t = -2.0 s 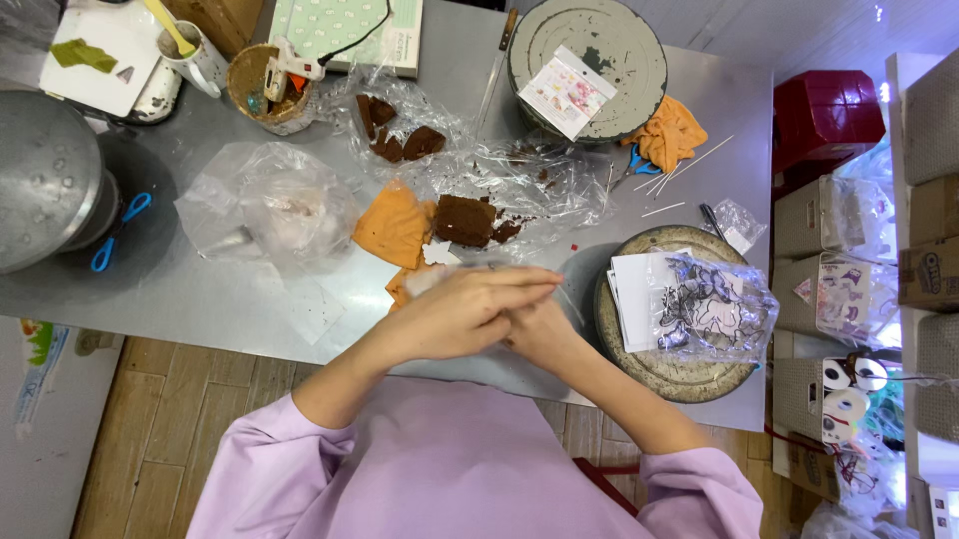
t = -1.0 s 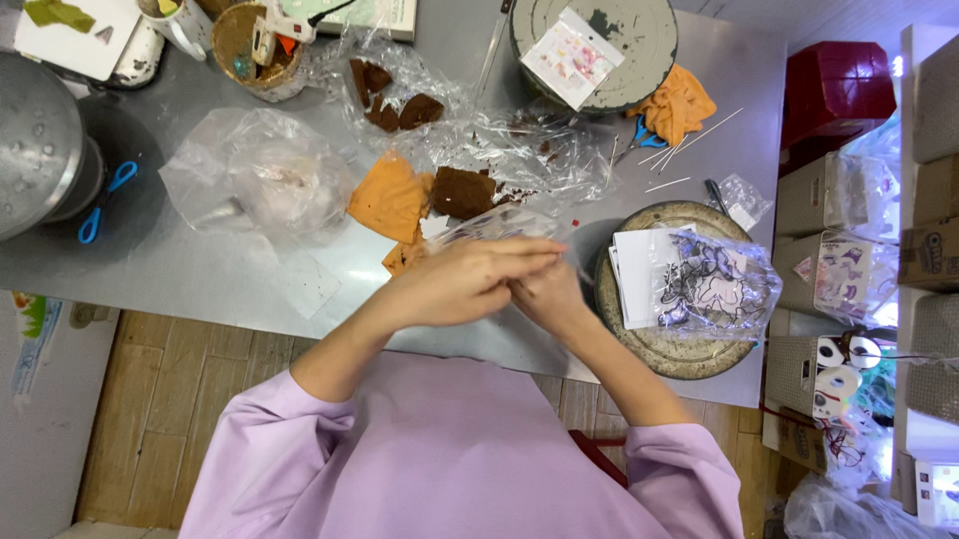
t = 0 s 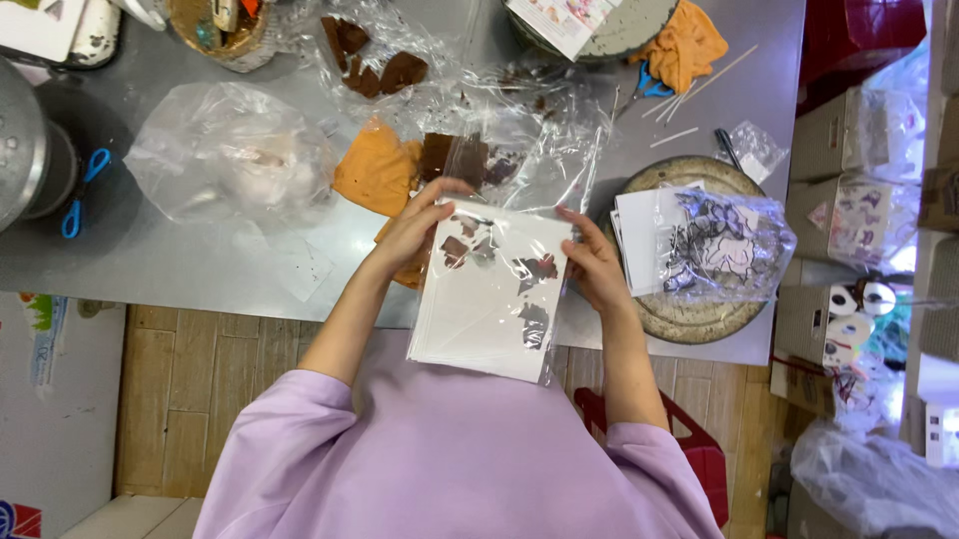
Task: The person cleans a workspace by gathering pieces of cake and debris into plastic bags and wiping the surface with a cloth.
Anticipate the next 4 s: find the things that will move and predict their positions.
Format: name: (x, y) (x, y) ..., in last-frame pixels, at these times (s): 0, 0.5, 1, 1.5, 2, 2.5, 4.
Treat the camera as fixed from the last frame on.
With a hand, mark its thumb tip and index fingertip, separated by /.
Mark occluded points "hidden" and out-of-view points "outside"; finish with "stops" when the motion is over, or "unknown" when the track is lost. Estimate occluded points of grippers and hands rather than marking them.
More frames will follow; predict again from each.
white sheets in clear plastic sleeve: (490, 292) (494, 312) (495, 262) (508, 296) (533, 288) stops
stack of white paper cards: (647, 243) (647, 243) (647, 243) (647, 243) (647, 243) (640, 235) outside
clear bag of black-outlined cutouts: (725, 246) (725, 246) (725, 246) (725, 246) (725, 246) (714, 226) (707, 233)
left hand: (451, 209)/(466, 195) (439, 232)/(455, 248) (443, 222)/(454, 204) (497, 256)/(504, 215) (606, 259)/(634, 245) (628, 222)/(615, 217) (369, 208)/(371, 188)
right hand: (565, 244)/(559, 214) (557, 258)/(558, 264) (562, 252)/(563, 232) (557, 286)/(565, 260) (693, 307)/(711, 299) (669, 288)/(700, 257) (424, 267)/(455, 256)

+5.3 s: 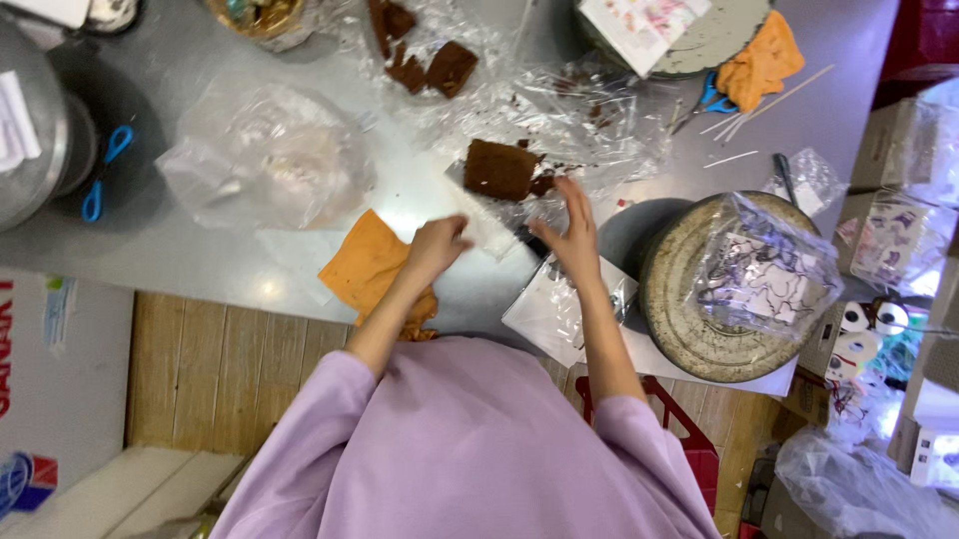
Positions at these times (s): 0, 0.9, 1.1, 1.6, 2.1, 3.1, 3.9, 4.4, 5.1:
clear bag of black-outlined cutouts: (764, 273) (764, 273) (764, 273) (784, 271) (580, 311) outside hidden hidden hidden
folded orange cloth: (364, 262) (364, 262) (364, 262) (364, 262) (364, 262) (364, 262) (364, 262) (379, 276) (389, 275)
crumpled orange cloth: (415, 311) (415, 311) (415, 311) (415, 311) (415, 311) (415, 311) (415, 311) (410, 332) (442, 313)
left hand: (474, 244)/(468, 224) (510, 301)/(514, 275) (515, 314)/(519, 289) (527, 330)/(535, 304) (534, 292)/(543, 266) (445, 498)/(443, 493) (444, 514)/(444, 509) (373, 343)/(401, 320) (440, 320)/(437, 291)
right hand: (533, 225)/(559, 180) (723, 377)/(745, 360) (726, 357)/(770, 352) (833, 311)/(843, 317) (647, 382)/(675, 325) outside outside (505, 407)/(519, 395) (732, 111)/(771, 64)

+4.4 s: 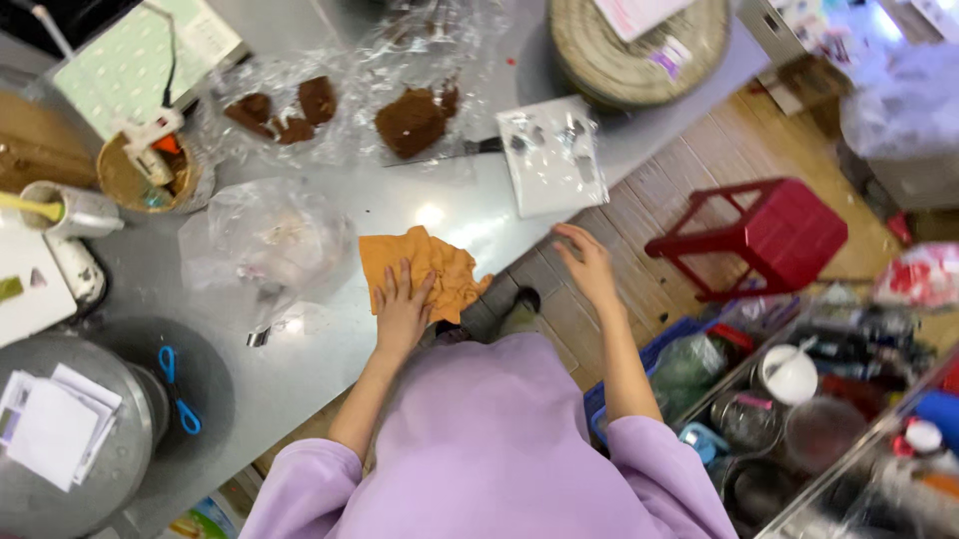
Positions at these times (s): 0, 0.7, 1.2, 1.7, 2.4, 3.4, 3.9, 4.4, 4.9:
crumpled orange cloth: (451, 281) (450, 230) (445, 207) (417, 221) hidden hidden hidden hidden hidden
orange cloth: hidden outside outside outside (276, 376) (75, 503) (132, 439) (199, 400) (171, 418)
orange cloth: hidden hidden hidden (396, 53) hidden (345, 359) stops
left hand: (432, 308)/(432, 271) (453, 236)/(432, 222) (451, 211)/(429, 204) (513, 112)/(435, 60) (395, 374)/(345, 325) (249, 392)/(212, 395) (89, 502)/(135, 409) (207, 403)/(159, 405) (189, 411)/(178, 413)
right hand: (557, 245)/(557, 228) outside outside outside (420, 265)/(371, 290) (315, 355)/(318, 331) (391, 164)/(316, 189) (374, 246)/(372, 221) (378, 257)/(370, 252)

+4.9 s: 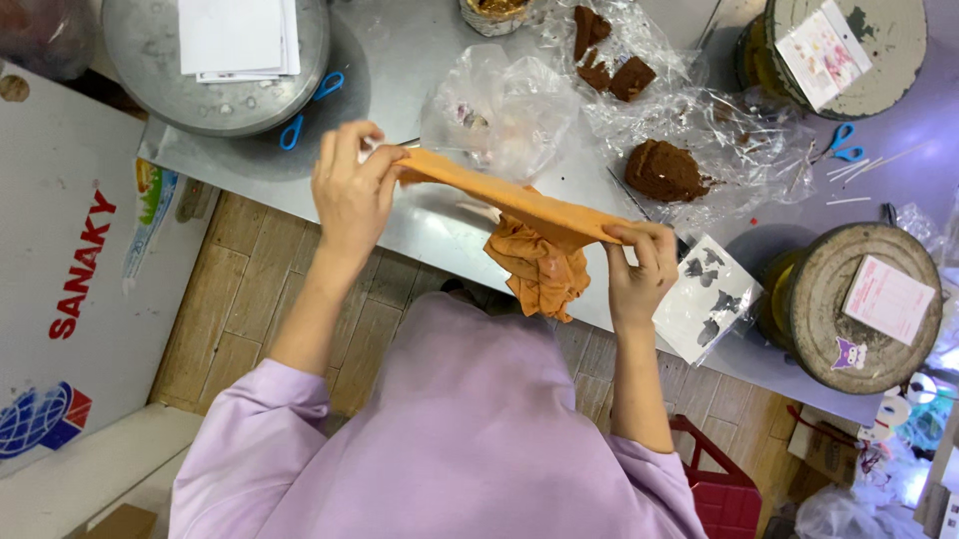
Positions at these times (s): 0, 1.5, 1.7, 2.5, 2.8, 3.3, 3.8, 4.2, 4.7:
orange cloth: (512, 196) (354, 167) (361, 176) stops
orange cloth: (538, 264) (536, 242) (533, 242) (650, 284) (679, 178) (699, 146) (624, 221) (616, 232) (560, 249)
left hand: (400, 163)/(398, 156) (359, 194)/(356, 190) (494, 242)/(492, 224) (519, 239)/(531, 220) (546, 79)/(608, 93) (490, 147)/(518, 134) (501, 126)/(516, 135) (494, 140)/(539, 163) (569, 254)/(565, 207)
right hand: (606, 235)/(613, 227) (560, 257)/(573, 241) (537, 237)/(547, 211) (762, 319)/(785, 293) (809, 282)/(745, 206) (748, 247)/(742, 236) (782, 253)/(763, 248) (754, 252)/(682, 223) (612, 250)/(577, 215)

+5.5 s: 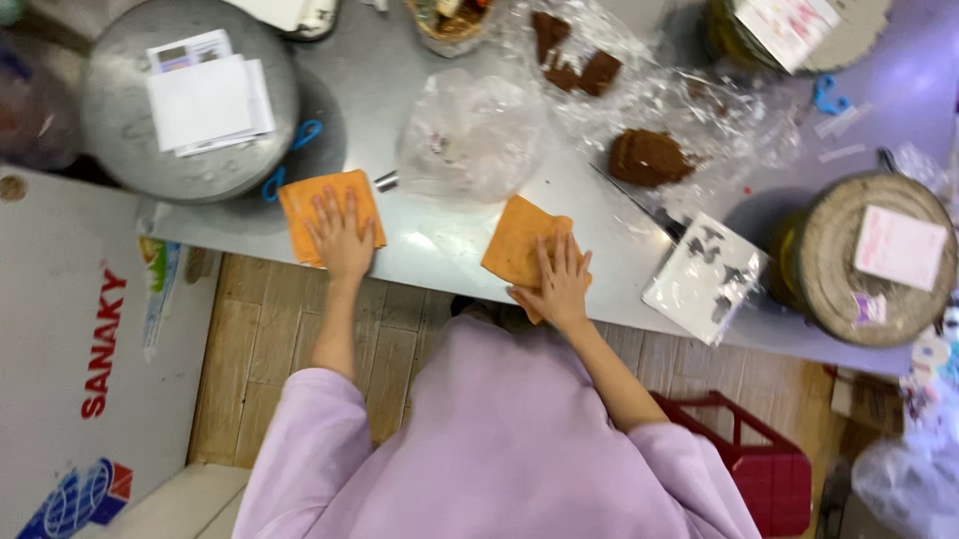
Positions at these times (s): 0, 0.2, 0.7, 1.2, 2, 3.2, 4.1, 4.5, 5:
folded orange cloth: (521, 240) (527, 237) (594, 235) (594, 235) (592, 235) (569, 253) stops
crumpled orange cloth: (533, 304) (533, 304) (533, 304) (533, 304) (551, 280) (491, 240) stops
square chocolate cake piece: (599, 72) (599, 72) (599, 72) (599, 72) (599, 72) (599, 72) (624, 58) (698, 116) (692, 122)
left hand: (372, 220)/(348, 189) (394, 227)/(369, 199) (480, 277)/(492, 227) (506, 240)/(496, 217) (563, 315)/(574, 269) (603, 142)/(611, 126) (634, 72)/(633, 17) (720, 92)/(710, 69) (576, 36)/(557, 6)
right hand: (513, 288)/(536, 237) (541, 273)/(545, 240) (580, 279)/(608, 245) (573, 284)/(611, 248) (582, 266)/(582, 235) (720, 186)/(719, 175) (687, 202)/(680, 195) stops

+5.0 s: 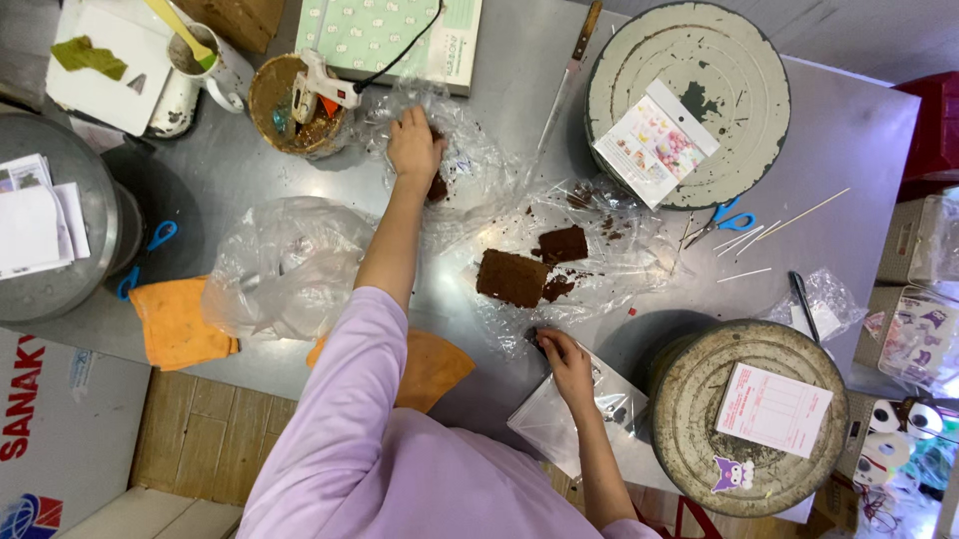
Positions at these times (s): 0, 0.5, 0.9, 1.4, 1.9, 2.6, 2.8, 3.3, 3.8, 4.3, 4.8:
chocolate cake scraps: (430, 150) (440, 188) (455, 182) (544, 231) hidden hidden hidden hidden hidden hidden hidden
clear plastic wrap with crumbs: (453, 153) (453, 153) (453, 153) (453, 153) (472, 258) (332, 416) (232, 436) (35, 425) outside outside (168, 403)
left hand: (446, 143)/(421, 115) (448, 207)/(448, 182) (461, 190)/(461, 182) (545, 233)/(548, 216) (462, 398)/(473, 394) (170, 512)/(185, 481) outside/(75, 525) outside outside outside outside
right hand: (545, 340)/(541, 332) (543, 338)/(541, 330) (544, 343)/(542, 334) (550, 351)/(549, 341) (540, 321)/(483, 303) (236, 435)/(205, 423) (125, 467)/(125, 460) outside outside outside (131, 429)/(141, 412)

